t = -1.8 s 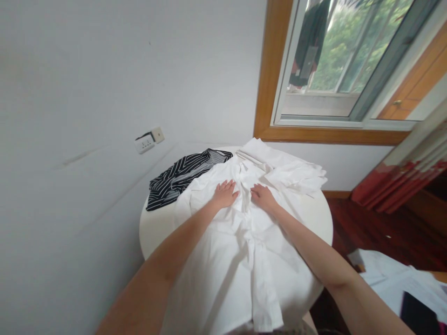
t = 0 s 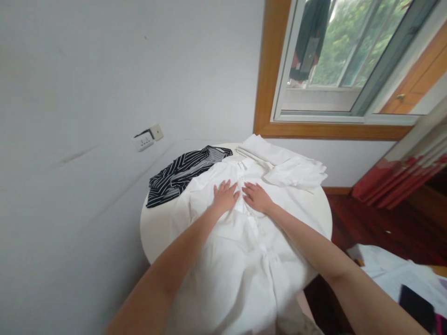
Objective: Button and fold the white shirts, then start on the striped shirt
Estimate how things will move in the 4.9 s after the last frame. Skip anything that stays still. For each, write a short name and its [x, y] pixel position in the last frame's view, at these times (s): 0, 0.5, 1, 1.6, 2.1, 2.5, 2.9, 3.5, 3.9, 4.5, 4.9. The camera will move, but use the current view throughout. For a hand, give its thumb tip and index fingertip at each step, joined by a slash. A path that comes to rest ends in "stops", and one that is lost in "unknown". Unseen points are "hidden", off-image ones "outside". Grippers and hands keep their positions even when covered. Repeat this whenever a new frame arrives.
left hand: [238, 193]/[238, 185] [237, 195]/[239, 189] [239, 206]/[240, 203] [237, 222]/[240, 215] [230, 244]/[242, 223] [233, 233]/[243, 218] [242, 212]/[243, 199] [244, 222]/[242, 204] [241, 202]/[240, 192] [187, 180]/[183, 183] [188, 181]/[183, 178]
right hand: [245, 197]/[242, 190] [245, 187]/[241, 181] [245, 206]/[240, 196] [241, 197]/[241, 197] [246, 200]/[241, 193] [247, 212]/[246, 198] [248, 223]/[249, 204] [244, 203]/[245, 191] [245, 196]/[243, 186] unknown

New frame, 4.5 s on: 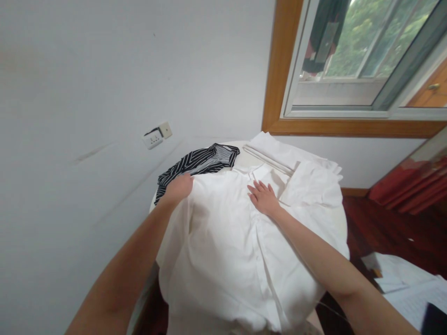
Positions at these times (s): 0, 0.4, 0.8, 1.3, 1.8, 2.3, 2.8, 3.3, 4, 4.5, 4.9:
white button-up shirt: [253, 242] [253, 241] [254, 240] [254, 238] [254, 237] [253, 238] [250, 239] [252, 238] [250, 237] [251, 235] [251, 233]
left hand: [193, 179]/[190, 182] [194, 180]/[189, 176] [225, 175]/[224, 173] [224, 177]/[217, 176] [215, 170]/[214, 166] [240, 190]/[239, 182] [245, 193]/[241, 183] stops

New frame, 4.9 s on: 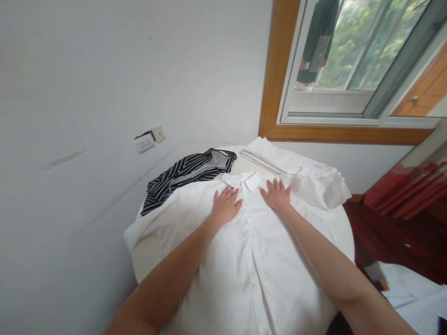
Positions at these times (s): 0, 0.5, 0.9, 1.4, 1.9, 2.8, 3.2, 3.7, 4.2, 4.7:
left hand: [240, 200]/[239, 190] [228, 196]/[230, 188] [228, 196]/[230, 188] [228, 196]/[230, 188] [218, 192]/[214, 185] [238, 198]/[237, 193] [239, 180]/[238, 181] [237, 187]/[238, 183] stops
right hand: [261, 189]/[269, 181] [265, 189]/[270, 183] [264, 190]/[267, 181] [264, 190]/[262, 184] [268, 189]/[270, 183] [254, 192]/[254, 187] [248, 185]/[245, 179] [250, 185]/[248, 182] [249, 188]/[243, 183] [245, 186]/[247, 185]

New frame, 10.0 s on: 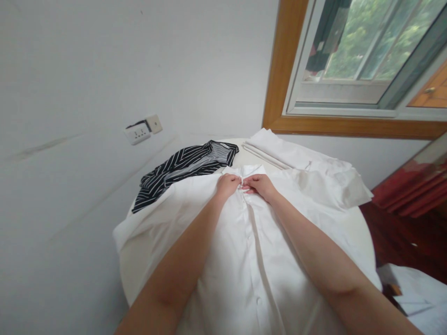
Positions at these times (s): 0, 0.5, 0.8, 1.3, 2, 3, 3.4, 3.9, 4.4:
left hand: [238, 179]/[241, 183] [238, 179]/[240, 184] [241, 179]/[240, 183] [239, 175]/[238, 179] [240, 176]/[240, 183] [240, 181]/[240, 182] [242, 181]/[243, 181] [240, 179]/[241, 182] [237, 176]/[237, 175]

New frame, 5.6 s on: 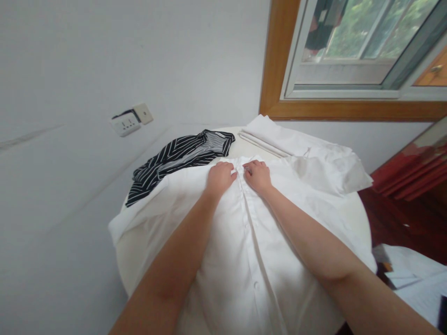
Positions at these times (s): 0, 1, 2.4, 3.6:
left hand: [235, 173]/[233, 172] [232, 167]/[236, 163] [236, 169]/[231, 160] [241, 188]/[241, 184]
right hand: [247, 171]/[244, 167] [248, 171]/[242, 169] [248, 167]/[254, 158] [249, 189]/[249, 187]

